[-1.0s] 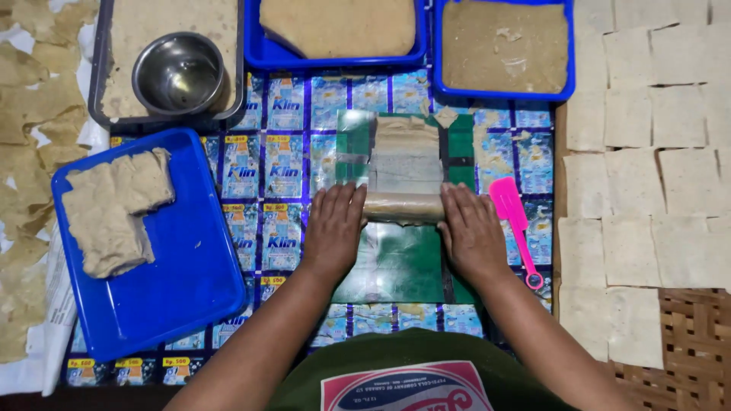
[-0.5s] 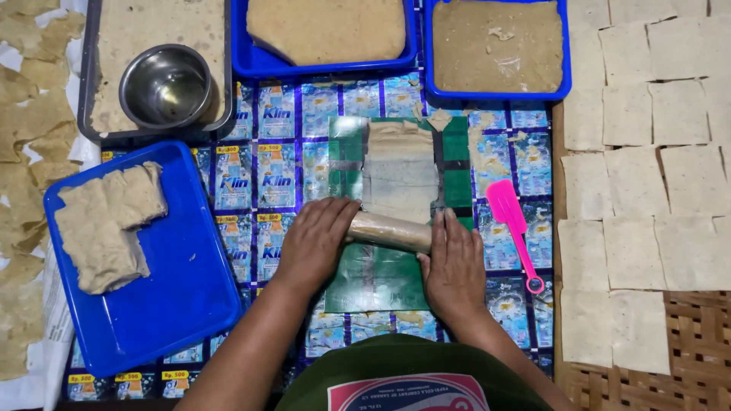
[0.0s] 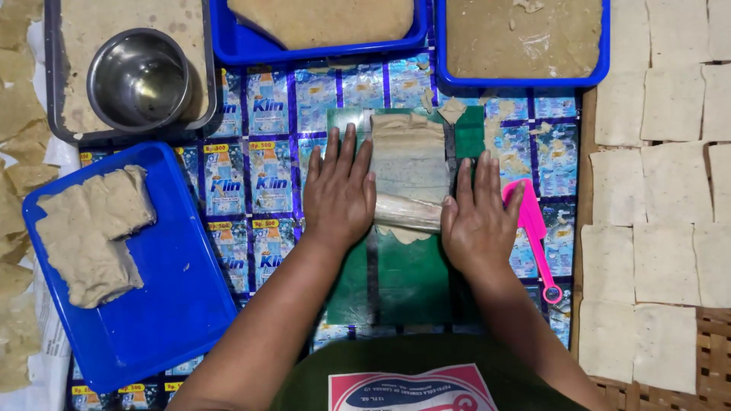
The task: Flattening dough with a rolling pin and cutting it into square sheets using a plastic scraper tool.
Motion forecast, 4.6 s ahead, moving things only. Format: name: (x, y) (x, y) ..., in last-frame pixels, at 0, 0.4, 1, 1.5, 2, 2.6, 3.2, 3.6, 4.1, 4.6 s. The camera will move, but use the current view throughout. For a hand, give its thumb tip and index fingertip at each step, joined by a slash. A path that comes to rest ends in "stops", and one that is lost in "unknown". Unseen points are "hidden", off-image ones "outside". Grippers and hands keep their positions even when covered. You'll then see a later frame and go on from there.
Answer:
plastic-wrapped rolling pin: (407, 213) (409, 201) (393, 225) (380, 171) (390, 231) (381, 170) (390, 206) (355, 197) (289, 197) (287, 191)
pink plastic spatula: (537, 240) (537, 240) (537, 240) (537, 240) (537, 240) (537, 240) (537, 240) (537, 236) (543, 237) (467, 293)
left hand: (373, 174)/(368, 140) (376, 149)/(357, 110) (356, 211)/(345, 179) (330, 103)/(306, 74) (353, 243)/(341, 204) (332, 116)/(318, 84) (369, 209)/(354, 167) (328, 250)/(295, 222) (288, 253)/(267, 232) (284, 249)/(266, 229)
right hand: (449, 194)/(467, 159) (445, 162)/(455, 124) (424, 205)/(439, 163) (416, 101)/(432, 54) (424, 234)/(443, 194) (410, 116)/(418, 69) (424, 199)/(427, 158) (522, 238)/(540, 210) (533, 218)/(552, 214) (456, 263)/(470, 259)

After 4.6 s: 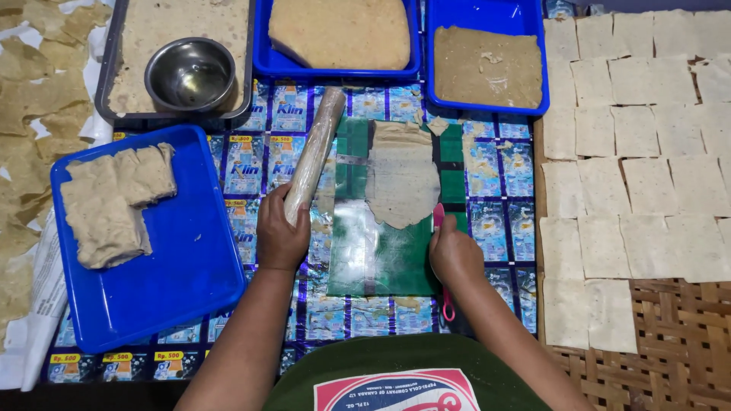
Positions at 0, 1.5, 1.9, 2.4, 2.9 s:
pink plastic spatula: (443, 260) (498, 195) (467, 192) (420, 202) (401, 272)
right hand: (436, 231)/(445, 232) (470, 196)/(463, 195) (435, 194)/(431, 194) (385, 202)/(391, 199) (394, 240)/(406, 239)

